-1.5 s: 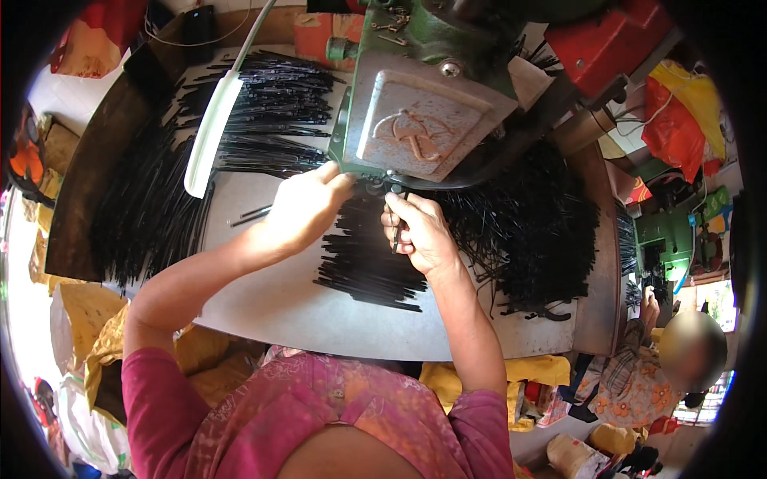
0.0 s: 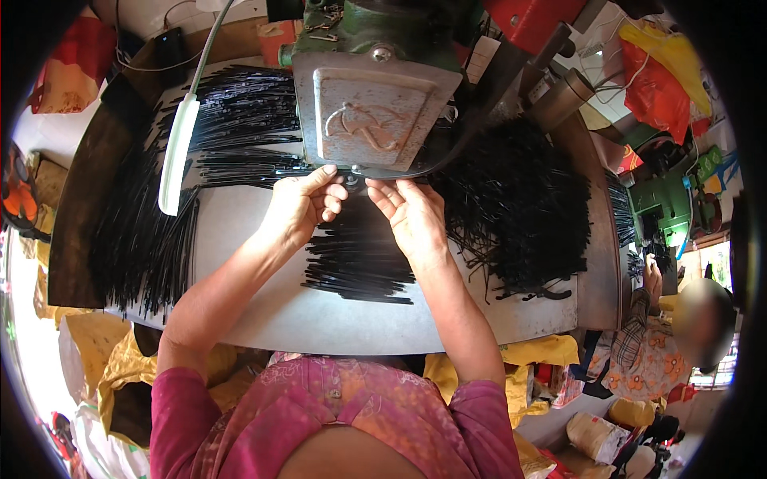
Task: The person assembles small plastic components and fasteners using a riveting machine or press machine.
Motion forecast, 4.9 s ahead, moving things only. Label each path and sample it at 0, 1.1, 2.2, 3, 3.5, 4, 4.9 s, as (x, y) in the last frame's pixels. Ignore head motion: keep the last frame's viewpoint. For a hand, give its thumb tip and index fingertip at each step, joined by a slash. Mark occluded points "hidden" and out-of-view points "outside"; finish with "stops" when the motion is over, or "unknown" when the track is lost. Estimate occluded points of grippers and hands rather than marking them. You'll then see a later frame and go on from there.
black folding umbrella rib assembly: (342, 177) (296, 230) hidden (299, 246) (311, 246) (312, 242) (312, 248)
thin black umbrella rod: hidden hidden (413, 264) (411, 266) (371, 265) (347, 262) (332, 258)
left hand: (330, 166)/(338, 180) (312, 184)/(314, 179) unknown
right hand: (403, 173)/(391, 168) (511, 217)/(513, 207) (370, 187)/(363, 195) (365, 190)/(363, 202) (363, 187)/(359, 199) (356, 183)/(353, 196) (371, 190)/(365, 202)

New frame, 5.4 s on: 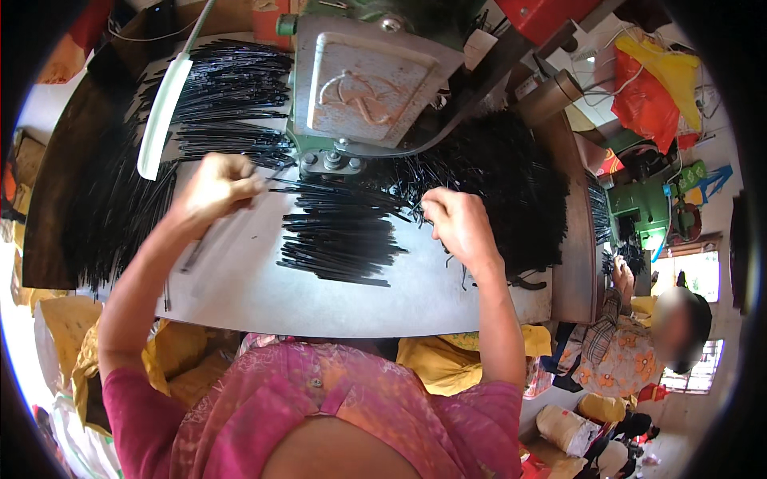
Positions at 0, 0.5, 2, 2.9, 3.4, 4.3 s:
black folding umbrella rib assembly: (210, 228) (185, 198) stops
black folding umbrella rib assembly: hidden hidden (318, 162) (320, 160) (365, 200) (326, 163)
left hand: (260, 184)/(248, 193) (313, 208)/(317, 202) (308, 170)/(313, 157) (308, 174)/(312, 160) (276, 188)/(280, 183) (305, 172)/(312, 156)
right hand: (429, 204)/(427, 202) (429, 205)/(427, 200) (349, 173)/(347, 180) unknown

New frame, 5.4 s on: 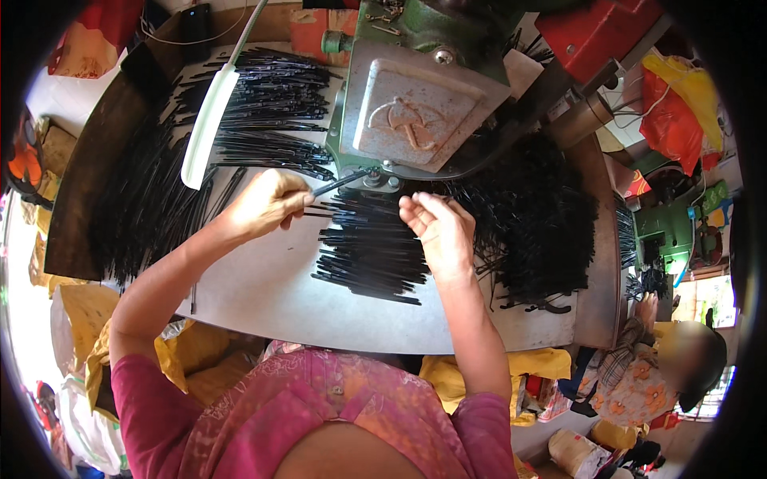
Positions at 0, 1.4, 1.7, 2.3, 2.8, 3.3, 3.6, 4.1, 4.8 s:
black folding umbrella rib assembly: (324, 189) (352, 167) (359, 170) (359, 175) (324, 224) (309, 239) (311, 240) (315, 239) (320, 241)
thin black umbrella rod: hidden hidden hidden hidden hidden (417, 259) (426, 257) (423, 258) (378, 263)
left hand: (312, 198)/(304, 208) (349, 156)/(355, 171) (347, 160)/(356, 177) (345, 161)/(344, 177) (346, 190)/(340, 186) (352, 199)/(349, 194) (355, 202)/(353, 195) (357, 200)/(355, 195) (361, 192)/(356, 200)
right hand: (425, 197)/(424, 198) (425, 172)/(415, 167) (426, 176)/(414, 174) (488, 222)/(487, 217) (531, 224)/(534, 219) (389, 190)/(388, 193) (387, 179)/(383, 187) (384, 179)/(381, 186) (380, 180)/(374, 193)

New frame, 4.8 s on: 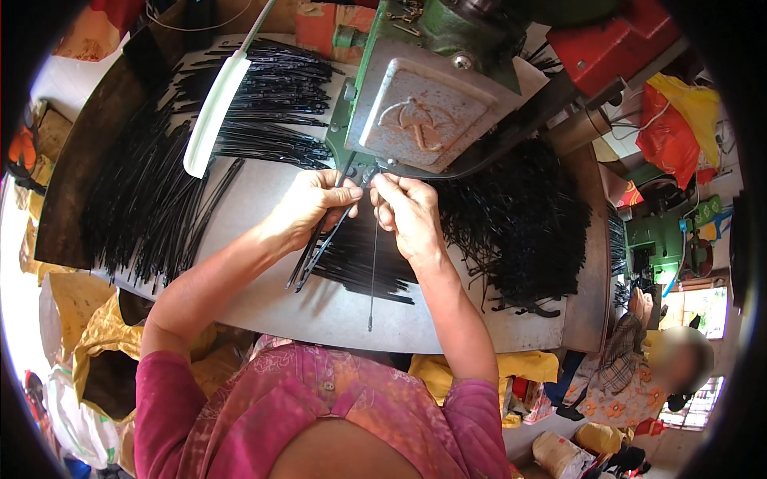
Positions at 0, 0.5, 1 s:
black folding umbrella rib assembly: (316, 236) (325, 237) (284, 230)
thin black umbrella rod: (374, 261) (358, 256) (296, 254)
left hand: (360, 189)/(355, 196) (366, 188)/(355, 188) (336, 180)/(326, 169)
right hand: (380, 177)/(373, 191) (379, 175)/(371, 187) (459, 212)/(454, 216)

